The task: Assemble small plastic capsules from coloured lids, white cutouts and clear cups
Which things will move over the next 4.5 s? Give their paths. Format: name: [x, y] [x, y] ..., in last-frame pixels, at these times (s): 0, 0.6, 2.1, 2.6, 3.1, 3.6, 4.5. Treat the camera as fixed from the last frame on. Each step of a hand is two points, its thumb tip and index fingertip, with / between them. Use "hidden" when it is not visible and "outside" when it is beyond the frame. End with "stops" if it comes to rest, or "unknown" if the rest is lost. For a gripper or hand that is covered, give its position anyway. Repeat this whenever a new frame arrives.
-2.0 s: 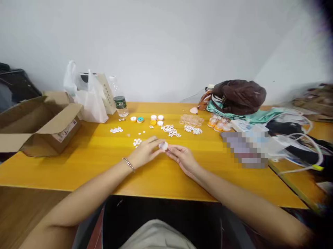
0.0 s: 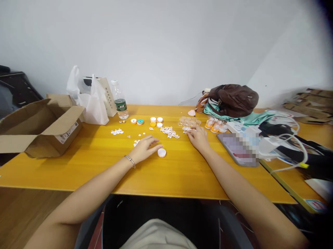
white patterned cutout: hidden [166, 148] [163, 140] [163, 140] [163, 142] [164, 144] [165, 145]
white patterned cutout: hidden [168, 148] [177, 141] [172, 142] [168, 144] stops
left hand: [161, 146]/[160, 143] [165, 150]/[166, 148] [160, 142]/[160, 139] [160, 143]/[161, 140] [162, 144]/[162, 141] stops
right hand: [187, 133]/[186, 133] [167, 147]/[166, 149] [176, 141]/[174, 139] [174, 141]/[173, 138] [171, 144]/[171, 141] [167, 146]/[166, 142] [167, 147]/[165, 142]

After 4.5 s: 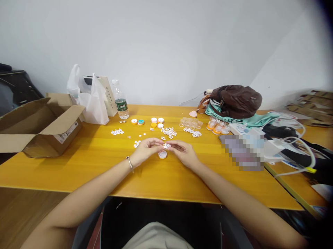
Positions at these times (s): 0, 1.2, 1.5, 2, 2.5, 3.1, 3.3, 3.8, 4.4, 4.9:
white patterned cutout: [165, 146] [167, 149] [167, 148] [166, 145] [163, 138] [162, 134] [160, 142] [163, 146] [165, 146] [166, 146]
left hand: [164, 147]/[164, 144] [165, 151]/[165, 145] [164, 149]/[165, 145] [165, 152]/[168, 149] [160, 138]/[163, 136] [163, 135]/[164, 136] [161, 138]/[162, 137] [163, 148]/[168, 143] stops
right hand: [168, 148]/[165, 143] [168, 152]/[168, 147] [168, 151]/[167, 146] [169, 147]/[169, 143] [173, 141]/[172, 137] [171, 144]/[169, 138] [170, 145]/[171, 142] [167, 149]/[165, 144] [168, 150]/[166, 145] [168, 148]/[167, 144]

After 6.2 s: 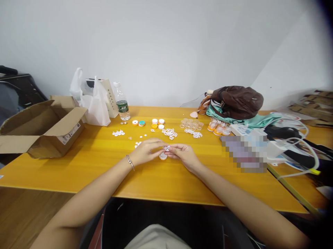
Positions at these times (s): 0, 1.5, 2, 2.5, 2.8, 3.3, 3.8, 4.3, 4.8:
round orange and white lid: [163, 156] [163, 154] [163, 154] [163, 154] [163, 153] [163, 154] [164, 154] [164, 155] [164, 146]
small clear plastic cup: hidden hidden hidden hidden hidden hidden hidden [200, 125] [194, 115]
left hand: [163, 151]/[169, 147] [163, 149]/[162, 150] [163, 151]/[165, 152] [163, 152]/[166, 152] [163, 155]/[165, 146] [163, 158]/[163, 153] [165, 160]/[165, 152] [166, 160]/[165, 153] [167, 151]/[166, 144]
right hand: [169, 148]/[166, 147] [163, 159]/[165, 148] [162, 158]/[165, 147] [162, 158]/[165, 147] [162, 158]/[163, 151] [163, 160]/[163, 152] [196, 127]/[196, 125] [198, 127]/[200, 122] [195, 116]/[198, 110]

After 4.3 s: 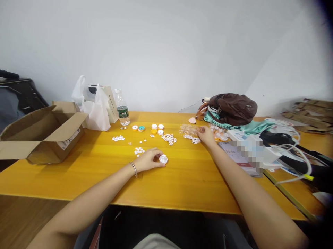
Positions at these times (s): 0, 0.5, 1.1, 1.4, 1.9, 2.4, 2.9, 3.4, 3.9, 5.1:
round orange and white lid: [163, 160] [163, 152] [165, 152] [165, 152] [164, 149] [163, 154] stops
white patterned cutout: [163, 158] [163, 148] hidden hidden hidden hidden hidden hidden hidden hidden
white patterned cutout: [164, 158] [164, 148] hidden hidden hidden hidden hidden hidden hidden hidden
small clear plastic cup: [198, 130] [192, 121] [166, 147] [166, 147] [164, 142] [163, 147] stops
left hand: [165, 165]/[164, 158] [166, 156]/[166, 150] [167, 155]/[165, 149] [167, 155]/[166, 149] [164, 150]/[163, 145] [161, 148]/[166, 136] [163, 149]/[165, 141] [165, 152]/[160, 146] [161, 149]/[164, 142] [161, 148]/[161, 144]
right hand: [196, 132]/[199, 127] [194, 122]/[196, 116] [168, 149]/[166, 141] [168, 150]/[166, 142] [165, 152]/[165, 138] [164, 153]/[161, 152] [165, 155]/[161, 151] [162, 159]/[161, 149] [163, 155]/[161, 153] [163, 158]/[162, 153]

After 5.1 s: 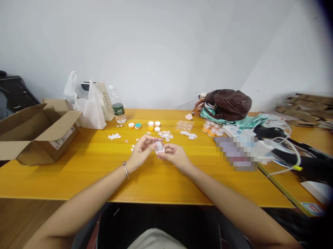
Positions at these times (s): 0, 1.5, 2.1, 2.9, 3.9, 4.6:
left hand: [156, 144]/[156, 141] [157, 146]/[157, 134] [157, 145]/[161, 144] [157, 145]/[162, 143] [158, 146]/[162, 141] [159, 150]/[165, 143]

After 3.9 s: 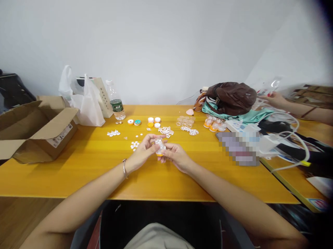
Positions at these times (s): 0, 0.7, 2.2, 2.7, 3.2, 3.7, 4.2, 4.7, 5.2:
round orange and white lid: [160, 152] [161, 151] [160, 151] [161, 144] [161, 145] [161, 144] [206, 124] hidden hidden
small clear plastic cup: [159, 145] [161, 143] [158, 142] [160, 138] [161, 139] [161, 139] [204, 122] hidden hidden
left hand: [157, 143]/[162, 137] [159, 147]/[165, 140] [157, 149]/[165, 146] [159, 143]/[161, 139] [159, 144]/[161, 140] [161, 145]/[161, 141] [160, 146]/[161, 143] [162, 151]/[164, 150] [162, 168]/[165, 149]
right hand: [161, 151]/[159, 153] [162, 149]/[161, 152] [165, 147]/[157, 153] [163, 145]/[162, 144] [160, 145]/[159, 140] [161, 146]/[160, 139] [202, 123]/[208, 119] [207, 127]/[212, 121] [171, 153]/[167, 145]

